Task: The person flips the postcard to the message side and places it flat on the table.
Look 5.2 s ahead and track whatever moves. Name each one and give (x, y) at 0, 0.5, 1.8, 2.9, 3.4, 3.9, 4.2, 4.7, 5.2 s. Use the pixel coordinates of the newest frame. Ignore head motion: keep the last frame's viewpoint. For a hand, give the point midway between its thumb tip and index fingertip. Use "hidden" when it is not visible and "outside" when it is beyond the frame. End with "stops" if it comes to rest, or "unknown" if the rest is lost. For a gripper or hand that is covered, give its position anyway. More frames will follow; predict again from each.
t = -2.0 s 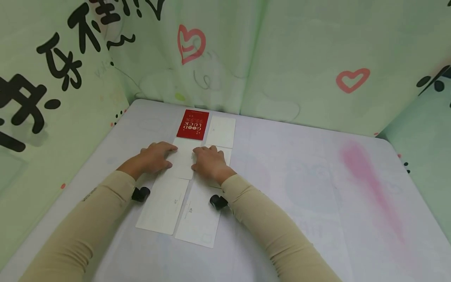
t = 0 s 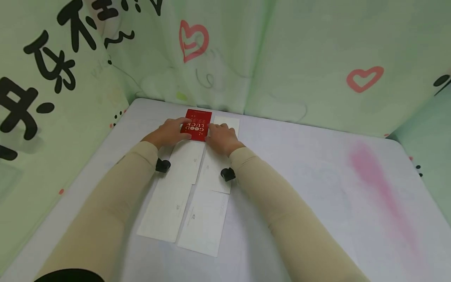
left hand: (197, 130) (196, 128) (191, 111) (194, 122) (194, 126) (194, 128) stops
right hand: (213, 133) (209, 135) (216, 114) (213, 126) (211, 133) stops

